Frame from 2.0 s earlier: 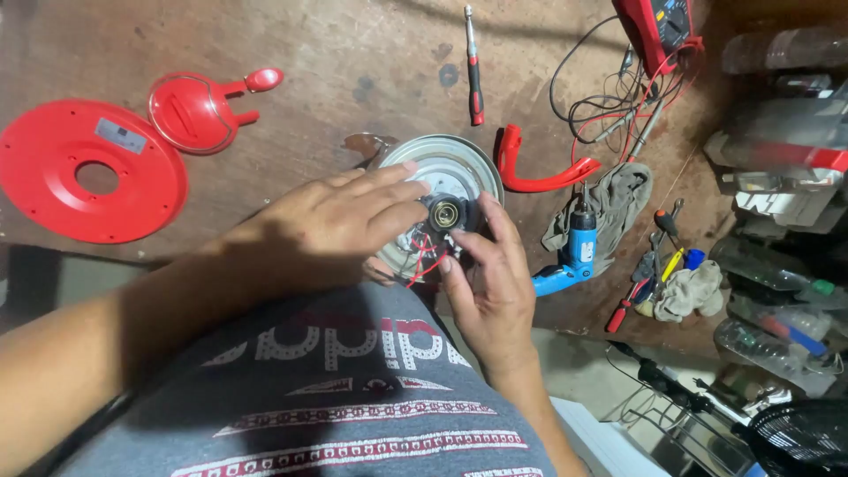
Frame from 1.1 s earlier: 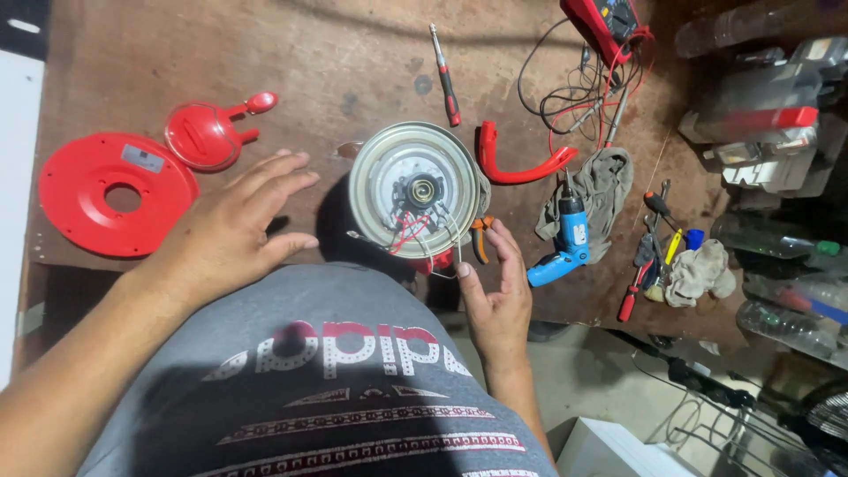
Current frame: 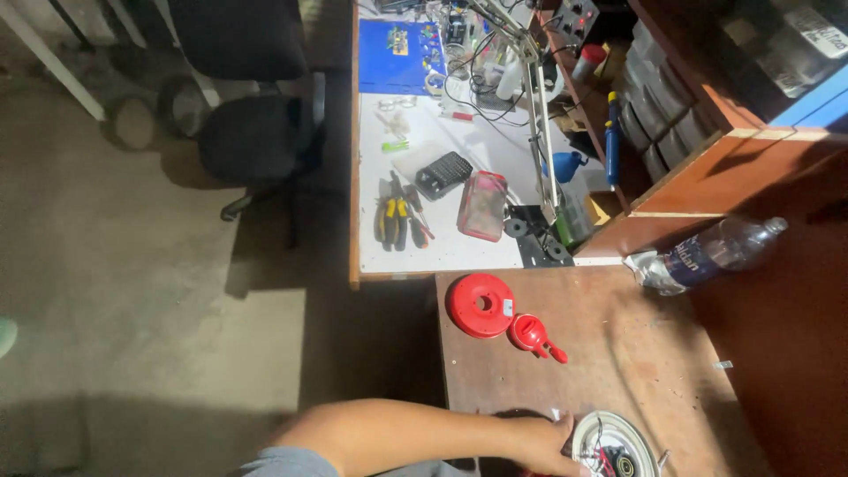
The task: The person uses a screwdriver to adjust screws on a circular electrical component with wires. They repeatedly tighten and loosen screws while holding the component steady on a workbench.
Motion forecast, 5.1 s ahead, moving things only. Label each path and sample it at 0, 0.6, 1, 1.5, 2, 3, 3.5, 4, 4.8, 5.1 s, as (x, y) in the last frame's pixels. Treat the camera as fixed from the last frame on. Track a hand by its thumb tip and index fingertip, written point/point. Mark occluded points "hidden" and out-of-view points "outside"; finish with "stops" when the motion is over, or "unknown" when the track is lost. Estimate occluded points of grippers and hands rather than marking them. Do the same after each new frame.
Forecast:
upturned steel kettle body with wires: (610, 450) (614, 440) (613, 401) (618, 413) (594, 422) (556, 457) (572, 462) stops
grey cloth rag: outside outside outside outside (545, 469) hidden hidden hidden (585, 452) (585, 452)
left hand: (590, 475)/(569, 406) (608, 414)/(585, 378) (609, 387)/(596, 367) (621, 392)/(622, 379) (595, 403)/(603, 388) (571, 445)/(574, 409) (572, 451)/(574, 405) (519, 437)/(531, 401) (520, 375)/(493, 392) (513, 377)/(487, 391)

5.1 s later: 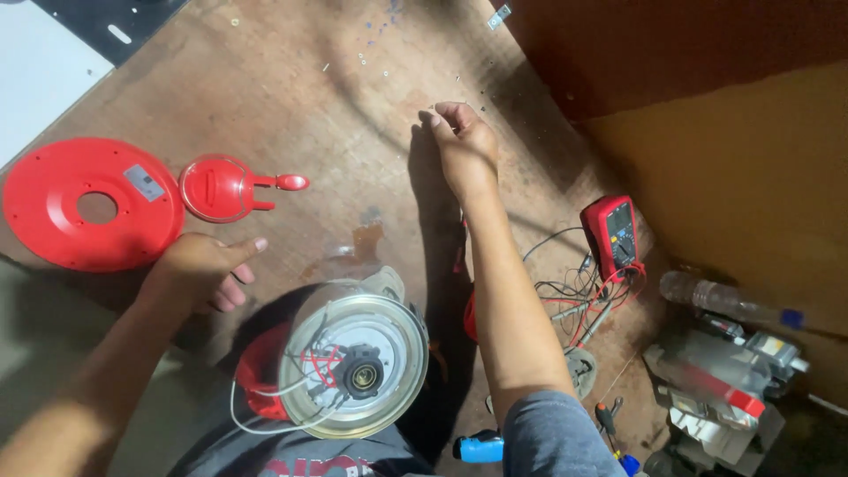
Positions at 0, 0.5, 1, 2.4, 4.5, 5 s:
upturned steel kettle body with wires: (348, 363) (348, 363) (348, 363) (347, 349) (324, 276) (325, 262)
left hand: (261, 241)/(247, 282) (265, 241)/(245, 285) (262, 237)/(248, 277) (304, 381)/(316, 287) (293, 319)/(290, 235) (313, 312)/(314, 237)
right hand: (436, 120)/(436, 112) (393, 77)/(396, 81) (429, 232)/(427, 239) (397, 358)/(388, 348) unknown

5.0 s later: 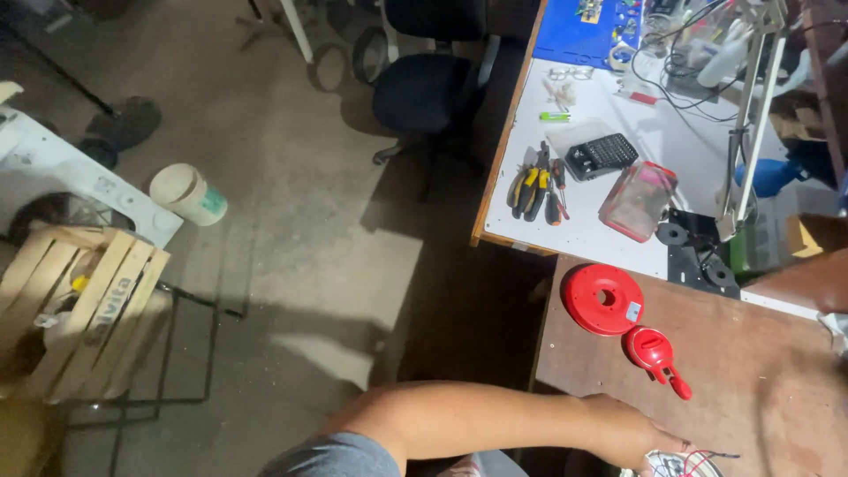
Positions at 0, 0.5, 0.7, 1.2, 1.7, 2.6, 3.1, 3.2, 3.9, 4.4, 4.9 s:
upturned steel kettle body with wires: (678, 465) outside outside outside outside outside outside stops
left hand: (648, 474)/(692, 448) outside/(694, 449) outside/(688, 450) outside/(687, 453) outside/(692, 457) outside/(688, 458) outside/(681, 447) outside/(678, 447) outside/(672, 448) stops

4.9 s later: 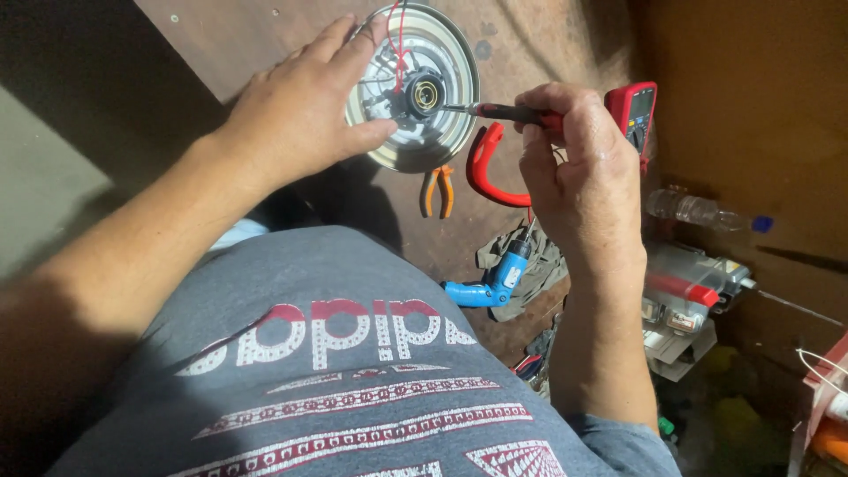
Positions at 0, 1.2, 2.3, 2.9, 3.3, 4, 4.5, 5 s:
red and black screwdriver: (504, 113) (489, 109) (485, 108) (486, 109) (493, 109) (487, 109) (491, 109) (483, 106)
right hand: (539, 132)/(529, 101) (510, 117)/(505, 59) (503, 83)/(533, 63) (511, 87)/(534, 65) (503, 120)/(515, 60) (511, 109)/(510, 70) (501, 127)/(509, 63) (504, 89)/(530, 78)

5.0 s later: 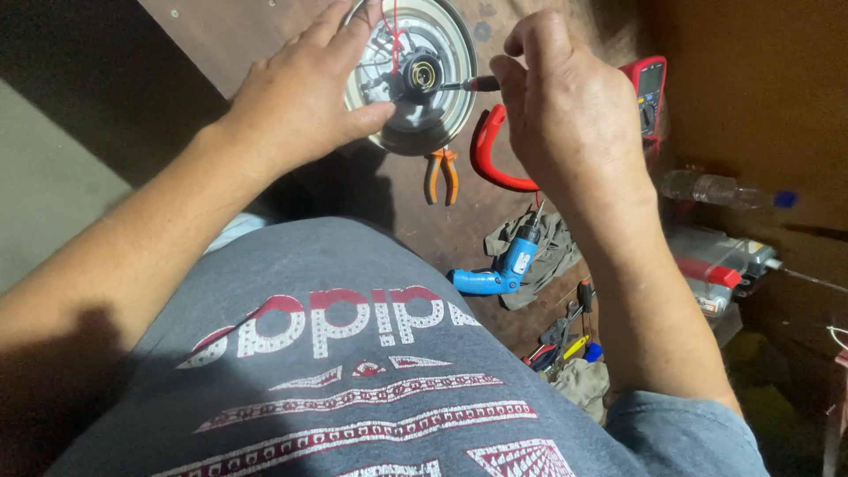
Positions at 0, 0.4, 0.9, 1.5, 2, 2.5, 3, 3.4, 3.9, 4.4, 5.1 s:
upturned steel kettle body with wires: (409, 74) (407, 70) (412, 74) (413, 78) (417, 84) (418, 81) (420, 82) stops
red and black screwdriver: (481, 83) (481, 86) (475, 86) (483, 92) (484, 96) (490, 99) (506, 116) (532, 138) (513, 132) (520, 127) (506, 117)
left hand: (388, 114)/outside (387, 108)/(367, 2) (390, 113)/(370, 6) (391, 120)/(373, 6) (402, 128)/(385, 20) (401, 122)/(385, 13) (401, 125)/(385, 16) (398, 129)/(384, 23) (399, 136)/(382, 37) (400, 135)/(384, 32) (399, 135)/(386, 31)
right hand: (502, 65)/(528, 51) (506, 89)/(537, 77) (493, 69)/(529, 76) (503, 115)/(493, 61) (502, 67)/(539, 56) (515, 70)/(542, 83) (537, 103)/(541, 127) (568, 153)/(562, 160) (529, 154)/(535, 143) (538, 153)/(540, 140) (525, 160)/(520, 146)

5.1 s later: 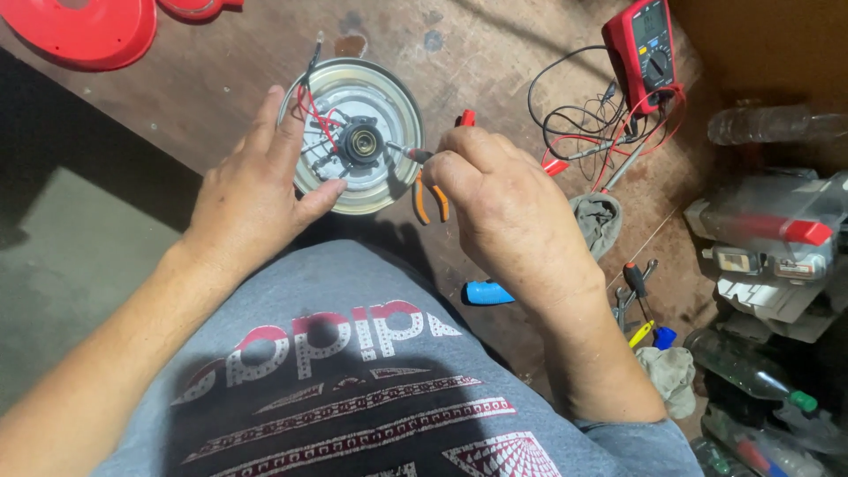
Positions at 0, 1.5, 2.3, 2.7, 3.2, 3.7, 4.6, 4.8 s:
upturned steel kettle body with wires: (351, 138) (358, 140) (355, 125) (346, 119) (332, 128) (290, 117) stops
red and black screwdriver: (417, 155) hidden outside (432, 12) (431, 173) (356, 189) (393, 193) (447, 217)
left hand: (342, 188)/(304, 98) (348, 221)/(299, 121) (355, 217)/(312, 123) (344, 198)/(307, 113) (341, 187)/(321, 115) (316, 170)/(325, 169) (295, 195)/(305, 189) (296, 186)/(305, 180)
right hand: (453, 189)/(439, 179) outside outside outside (398, 162)/(401, 172) (319, 176)/(322, 175) (423, 156)/(407, 169) (550, 159)/(493, 195)

